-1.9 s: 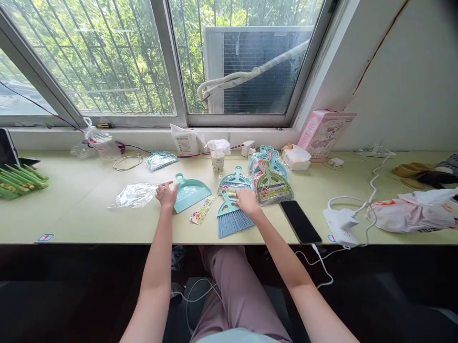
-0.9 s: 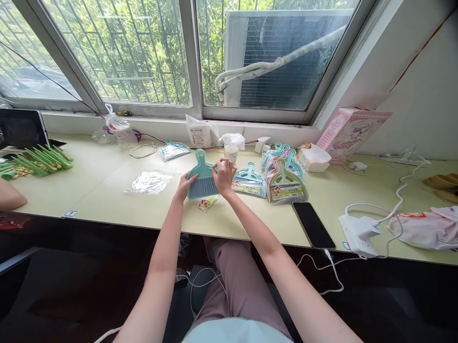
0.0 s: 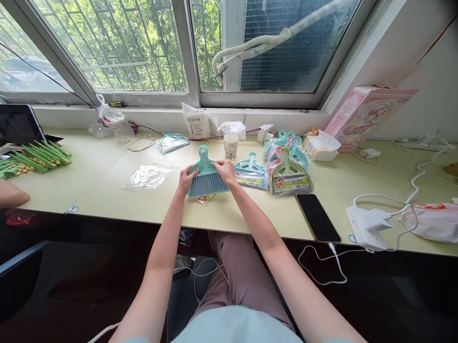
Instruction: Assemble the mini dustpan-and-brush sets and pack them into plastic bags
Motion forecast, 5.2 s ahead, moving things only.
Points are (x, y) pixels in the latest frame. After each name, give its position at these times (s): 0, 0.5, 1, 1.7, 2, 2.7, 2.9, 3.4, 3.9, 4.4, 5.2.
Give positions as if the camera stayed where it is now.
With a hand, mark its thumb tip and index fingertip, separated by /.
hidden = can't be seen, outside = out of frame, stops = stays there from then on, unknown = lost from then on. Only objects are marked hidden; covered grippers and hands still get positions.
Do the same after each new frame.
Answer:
teal mini dustpan: (205, 172) (204, 170) (188, 161) (191, 163) (194, 163) (210, 168) (210, 168) (206, 162) (210, 163) (211, 163) (206, 167)
teal mini brush: (207, 177) (205, 174) (189, 163) (192, 165) (195, 167) (211, 171) (211, 171) (207, 165) (210, 166) (212, 166) (207, 170)
yellow printed label card: (206, 199) (206, 199) (207, 195) (208, 203) (201, 192) (212, 184) (213, 182) (212, 174) (215, 174) (217, 174) (211, 176)
left hand: (200, 169)/(201, 168) (197, 166)/(197, 163) (181, 161)/(178, 159) (185, 165)/(179, 161) (188, 166)/(183, 163) (206, 176)/(203, 162) (208, 178)/(202, 161) (204, 173)/(193, 157) (206, 177)/(197, 159) (180, 174)/(174, 167) (179, 167)/(170, 167)
right hand: (212, 163)/(212, 163) (209, 160)/(210, 160) (213, 189)/(210, 183) (212, 202)/(207, 194) (203, 192)/(205, 190) (217, 185)/(221, 184) (216, 181)/(217, 175) (213, 169)/(217, 168) (217, 169)/(221, 169) (218, 168)/(222, 166) (213, 171)/(218, 170)

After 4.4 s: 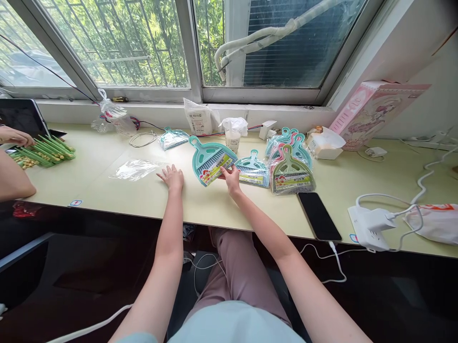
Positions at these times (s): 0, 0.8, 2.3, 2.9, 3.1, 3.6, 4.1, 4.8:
teal mini dustpan: (212, 159) (206, 163) (209, 166) (204, 171) (202, 171) (210, 163) (206, 164) (205, 165)
teal mini brush: (213, 162) (207, 166) (210, 168) (205, 173) (203, 173) (210, 165) (207, 166) (206, 167)
yellow printed label card: (216, 170) (212, 173) (214, 174) (209, 178) (208, 179) (213, 172) stops
clear plastic bag: (137, 170) (151, 171) (183, 164) (183, 149) (187, 148) (189, 134) (181, 141) (199, 143)
left hand: (181, 170)/(174, 163) (180, 163)/(171, 163) (181, 169)/(182, 169) (178, 162)/(179, 162) (182, 161)/(183, 161) (193, 166)/(192, 160) (170, 162)/(150, 156) (186, 161)/(183, 151)
right hand: (219, 164)/(223, 162) (213, 168)/(218, 166) (215, 169)/(219, 168) (211, 173)/(214, 170) (209, 173)/(213, 171) (216, 168)/(221, 168) (214, 169)/(218, 167) (212, 170)/(217, 168)

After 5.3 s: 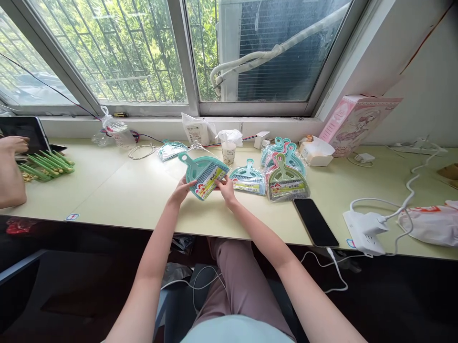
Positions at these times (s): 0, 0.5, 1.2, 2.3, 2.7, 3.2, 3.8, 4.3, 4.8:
teal mini dustpan: (205, 173) (212, 168) (212, 167) (221, 161) (218, 162) (220, 163) (202, 163) (198, 173) (193, 171)
teal mini brush: (205, 175) (213, 170) (214, 168) (222, 164) (219, 164) (220, 166) (203, 165) (198, 175) (194, 173)
yellow printed label card: (210, 182) (216, 178) (221, 175) (224, 173) (221, 173) (224, 174) (206, 173) (200, 183) (196, 180)
clear plastic bag: (200, 162) (211, 158) (213, 161) (221, 159) (219, 163) (220, 165) (203, 167) (198, 179) (194, 178)
left hand: (197, 181)/(196, 172) (202, 181)/(185, 163) (208, 177)/(212, 174) (219, 179)/(212, 172) (203, 168)/(206, 164) (217, 176)/(213, 171) (201, 178)/(198, 171) (194, 186)/(192, 179) (189, 184)/(187, 179)
right hand: (212, 178)/(216, 176) (219, 175)/(223, 174) (218, 176)/(222, 174) (228, 170)/(231, 168) (225, 171)/(229, 168) (227, 171)/(230, 169) (220, 170)/(217, 173) (216, 178)/(214, 180) (217, 184)/(212, 183)

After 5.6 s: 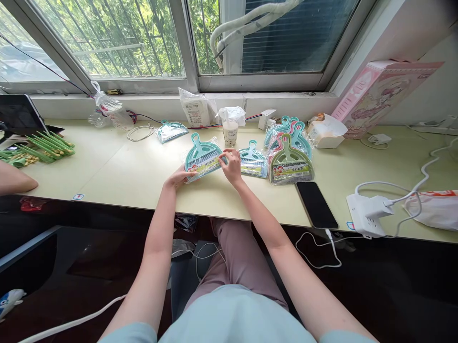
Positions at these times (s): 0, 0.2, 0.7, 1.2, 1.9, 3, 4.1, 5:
teal mini dustpan: (202, 157) (202, 157) (201, 156) (204, 151) (242, 161) (248, 152) stops
teal mini brush: (203, 159) (202, 159) (202, 159) (205, 154) (242, 163) (247, 154) stops
yellow printed label card: (204, 167) (204, 167) (204, 167) (206, 163) (242, 172) (243, 162) (247, 164) (247, 164)
clear plastic bag: (203, 161) (202, 161) (202, 160) (205, 156) (242, 165) (247, 156) stops
teal mini dustpan: (171, 131) (171, 131) (171, 131) (171, 131) (171, 131) (171, 131) (170, 128) (185, 155)
teal mini brush: (172, 131) (172, 131) (172, 131) (172, 131) (172, 131) (172, 131) (171, 129) (186, 157)
yellow printed label card: hidden hidden hidden hidden hidden hidden (174, 133) (191, 161)
clear plastic bag: (171, 133) (171, 133) (171, 133) (171, 133) (171, 133) (171, 133) (170, 130) (186, 158)
left hand: (198, 174)/(199, 165) (198, 174)/(199, 165) (197, 173)/(196, 162) (195, 163)/(192, 160) (229, 169)/(229, 168) (234, 158)/(232, 152) (174, 141)/(172, 136) (187, 175)/(193, 172)
right hand: (220, 158)/(219, 159) (221, 158)/(217, 159) (216, 156)/(217, 149) (219, 156)/(218, 151) (260, 171)/(259, 164) (247, 161)/(246, 154) (230, 177)/(225, 179) (231, 177)/(227, 177)

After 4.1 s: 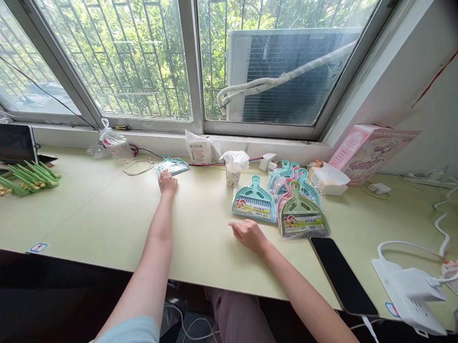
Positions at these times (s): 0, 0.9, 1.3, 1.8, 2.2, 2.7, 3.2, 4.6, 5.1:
teal mini dustpan: (173, 167) (187, 200) (189, 227) (191, 202) (198, 200) (184, 193) (197, 198) (191, 218) (202, 205)
teal mini brush: (174, 168) (188, 203) (189, 230) (192, 204) (199, 202) (185, 195) (197, 201) (193, 219) (204, 207)
yellow printed label card: (176, 171) (192, 213) (184, 255) (190, 223) (198, 217) (189, 208) (203, 219) (204, 237) (216, 225)
clear plastic bag: (173, 169) (188, 203) (188, 228) (191, 205) (197, 203) (185, 196) (197, 203) (184, 206) (170, 203)
left hand: (175, 179)/(174, 173) (186, 221)/(192, 216) (175, 216)/(164, 206) (179, 195)/(185, 194) (184, 196)/(189, 192) (167, 194)/(177, 190) (174, 193)/(187, 191) (181, 190)/(179, 189) unknown
right hand: (235, 227)/(229, 228) (236, 226)/(231, 225) (204, 244)/(201, 225) (200, 219)/(198, 211) (199, 213)/(198, 212) (201, 212)/(199, 210) (210, 205)/(212, 204) (203, 211)/(206, 211) (211, 204)/(215, 205)

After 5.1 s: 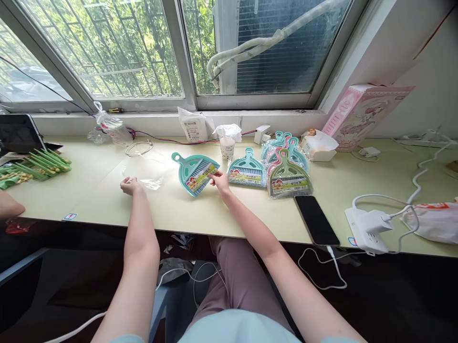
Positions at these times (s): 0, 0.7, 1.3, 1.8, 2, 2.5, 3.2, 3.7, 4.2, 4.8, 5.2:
teal mini dustpan: (196, 172) (197, 169) (190, 166) (203, 168) (202, 171) (201, 169) (191, 178) (194, 185) (194, 186) (185, 172) (195, 179)
teal mini brush: (198, 174) (199, 170) (192, 170) (202, 171) (202, 177) (201, 177) (220, 205) (229, 208) (234, 208) (226, 220) (198, 184)
yellow printed label card: (203, 179) (198, 177) (192, 191) (185, 198) (185, 198) (185, 198) (185, 198) (185, 198) (185, 198) (185, 198) hidden
clear plastic bag: (169, 176) (148, 173) stops
right hand: (206, 174)/(210, 175) (209, 172)/(211, 173) (205, 179)/(208, 165) (201, 172)/(203, 170) (202, 169)/(205, 169) (201, 169)/(204, 168) (215, 188)/(218, 190) (233, 193)/(232, 194) (241, 191)/(239, 190) (224, 201)/(225, 200) (202, 170)/(202, 169)

